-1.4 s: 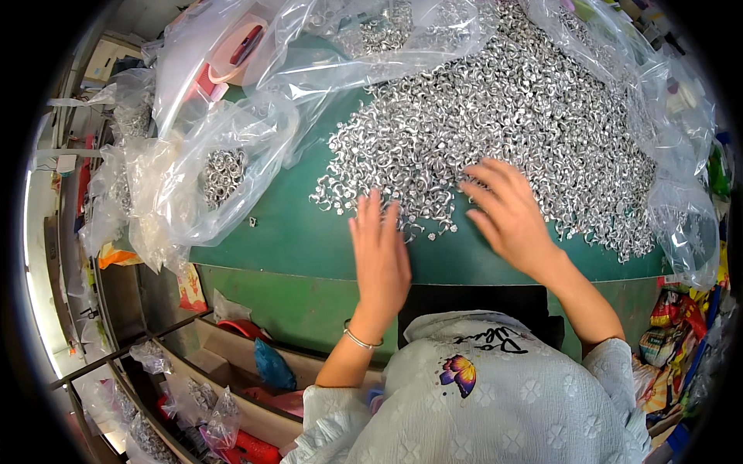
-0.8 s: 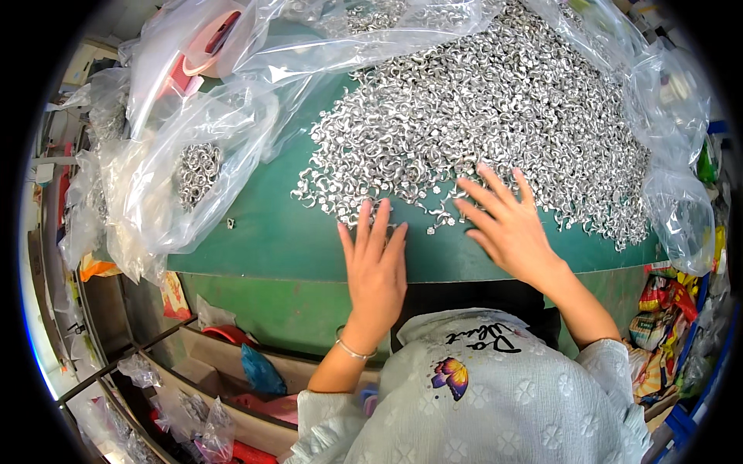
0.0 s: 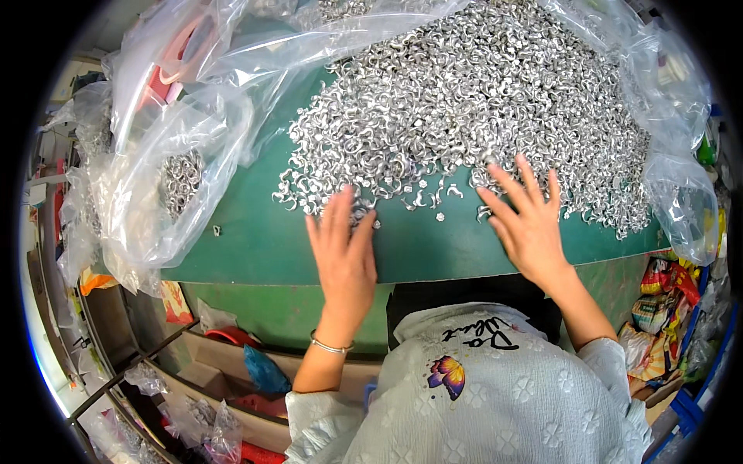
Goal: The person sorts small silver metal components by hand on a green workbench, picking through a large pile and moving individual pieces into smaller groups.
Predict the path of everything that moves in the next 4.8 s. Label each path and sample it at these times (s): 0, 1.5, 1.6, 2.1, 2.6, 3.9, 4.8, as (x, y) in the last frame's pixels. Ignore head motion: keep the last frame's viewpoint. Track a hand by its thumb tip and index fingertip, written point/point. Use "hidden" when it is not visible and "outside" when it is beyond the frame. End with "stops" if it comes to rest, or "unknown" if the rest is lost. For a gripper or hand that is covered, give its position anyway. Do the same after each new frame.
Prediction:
small bunch of silver metal pieces: hidden hidden (385, 222) (380, 239) (390, 250) (388, 238) (390, 239)
left hand: (363, 234)/(368, 213) (393, 224)/(395, 210) (385, 237)/(386, 224) (373, 253)/(377, 234) (386, 260)/(390, 243) (383, 240)/(386, 223) (397, 245)/(394, 219)
right hand: (492, 220)/(484, 192) (458, 213)/(443, 193) (470, 216)/(459, 197) (406, 223)/(391, 190) (440, 236)/(425, 212) (434, 205)/(424, 187) (431, 228)/(430, 212)

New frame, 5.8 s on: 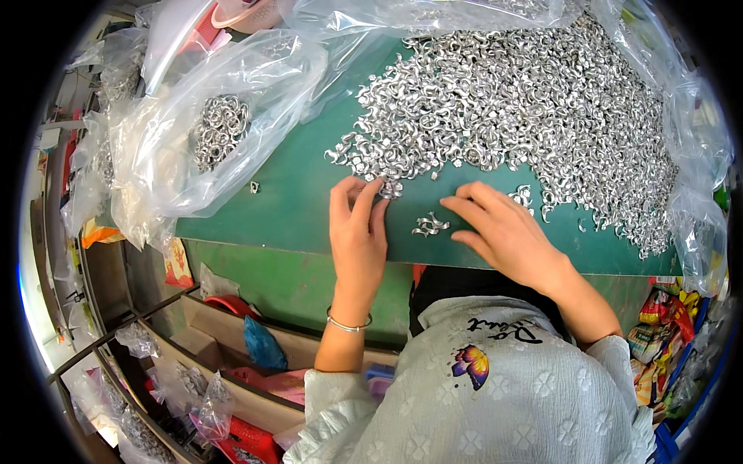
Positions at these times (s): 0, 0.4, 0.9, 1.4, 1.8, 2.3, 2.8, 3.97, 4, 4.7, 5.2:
small bunch of silver metal pieces: (431, 225) (444, 230) (494, 232) (538, 238) stops
small bunch of silver metal pieces: hidden hidden hidden hidden hidden hidden hidden (458, 199) (458, 199) (476, 212) (476, 209)
left hand: (383, 204)/(379, 180) (436, 238)/(443, 212) (469, 249)/(486, 221) (509, 237)/(524, 213) (445, 174)/(454, 140) (442, 195)/(448, 172) (402, 173)/(411, 148) (455, 215)/(454, 187) (457, 212)/(455, 183) (482, 229)/(484, 200) (474, 236)/(486, 211)
right hand: (460, 234)/(453, 204) (469, 209)/(462, 185) (540, 219)/(537, 209) (587, 197)/(587, 190) (475, 185)/(470, 144) (517, 181)/(511, 151) (513, 156)/(508, 140) (503, 198)/(500, 182) (507, 191)/(504, 174) (483, 164)/(478, 142) (481, 173)/(470, 159)

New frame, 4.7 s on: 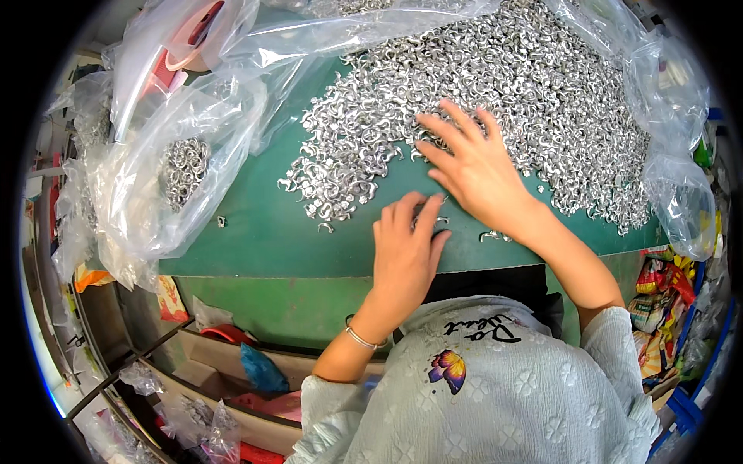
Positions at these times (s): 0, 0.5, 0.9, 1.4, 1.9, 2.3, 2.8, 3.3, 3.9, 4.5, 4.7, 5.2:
small bunch of silver metal pieces: (432, 217) (433, 214) (416, 228) (420, 223) (407, 238) (407, 238) (407, 238) (379, 240) (346, 243) (339, 239) stops
left hand: (442, 233)/(438, 204) (436, 240)/(443, 214) (420, 250)/(409, 211) (421, 251)/(427, 229) (330, 183)/(320, 158) (363, 220)/(356, 194) (357, 207)/(351, 182) (440, 256)/(446, 229) (361, 250)/(362, 236) (350, 248)/(346, 232) (361, 250)/(359, 229) (425, 236)/(436, 201)
right hand: (434, 168)/(425, 147) (433, 177)/(420, 166) (437, 220)/(419, 201) (441, 171)/(414, 146) (448, 131)/(435, 115) (421, 192)/(411, 180) (423, 205)/(399, 187) (365, 190)/(351, 176) (391, 218)/(374, 202) (414, 220)/(403, 205) (425, 234)/(415, 222) (507, 208)/(500, 196)

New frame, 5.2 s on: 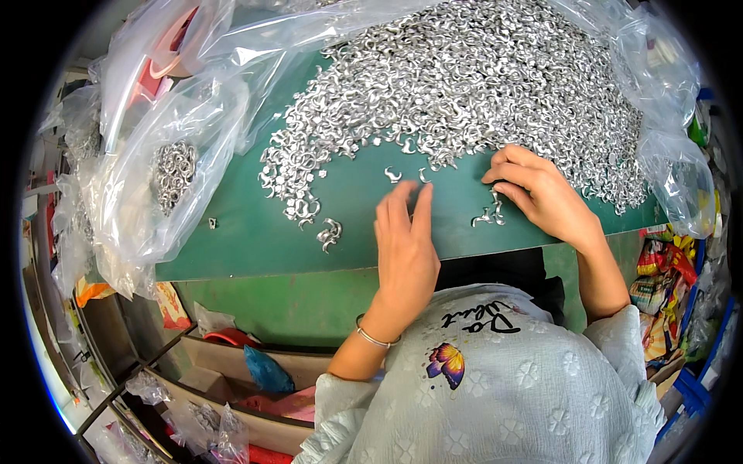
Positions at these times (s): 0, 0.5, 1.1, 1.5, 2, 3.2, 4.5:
left hand: (417, 224)/(426, 187) (474, 232)/(489, 208) (379, 168)/(364, 142) (363, 164)/(358, 146) (385, 194)/(380, 166) (400, 200)/(412, 156) (408, 202)/(406, 168)
right hand: (500, 191)/(492, 179) (492, 189)/(481, 171) (434, 152)/(425, 126) (420, 143)/(410, 133) (425, 158)/(421, 146) (428, 190)/(421, 169) (439, 145)/(431, 133)

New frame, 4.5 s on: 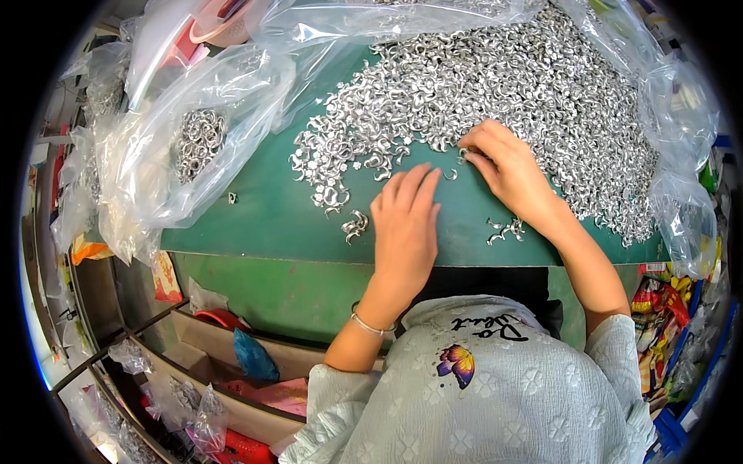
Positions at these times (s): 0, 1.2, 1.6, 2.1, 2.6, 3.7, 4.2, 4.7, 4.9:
small bunch of silver metal pieces: (354, 226) (354, 226) (361, 225) (371, 223) (367, 221) (372, 221) (393, 217) stops
left hand: (433, 207)/(438, 174) (428, 212)/(435, 193) (400, 222)/(403, 208) (384, 227)/(378, 205) (392, 232)/(386, 203) (395, 233)/(382, 204) (417, 231)/(409, 210) (405, 225)/(392, 198) (406, 224)/(389, 195)
right hand: (471, 157)/(465, 145) (448, 164)/(446, 156) (453, 171)/(454, 164) (447, 178)/(440, 162) (441, 190)/(427, 163) (440, 209)/(430, 189) (425, 190)/(419, 178) (437, 184)/(436, 174) (442, 181)/(440, 175)

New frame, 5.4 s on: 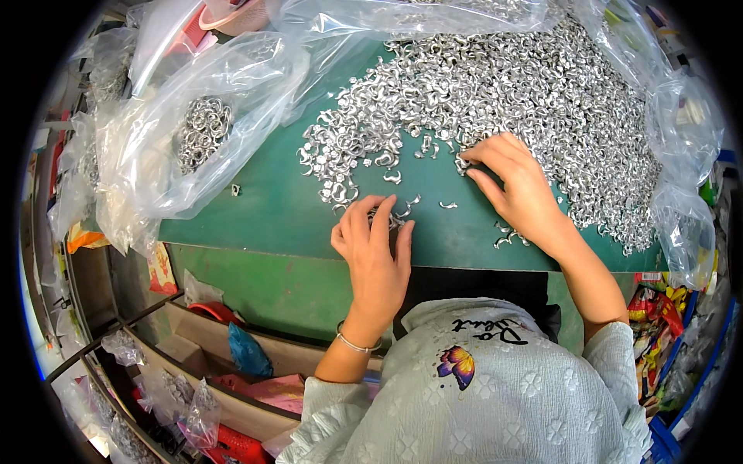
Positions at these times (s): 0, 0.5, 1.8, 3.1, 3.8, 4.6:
small bunch of silver metal pieces: (510, 235) (510, 235) (492, 234) (497, 239) stops
small bunch of silver metal pieces: (392, 218) (393, 220) (388, 220) (389, 219) (389, 220) (360, 219)
left hand: (406, 226)/(393, 198) (383, 229)/(382, 208) (397, 235)/(391, 217) (416, 228)/(412, 208) (410, 221)/(407, 207) (420, 204)/(418, 180)
right hand: (473, 174)/(470, 159) (479, 201)/(483, 194) (491, 237)/(488, 226) (451, 163)/(453, 153) (430, 195)/(429, 180) (452, 180)/(438, 156)

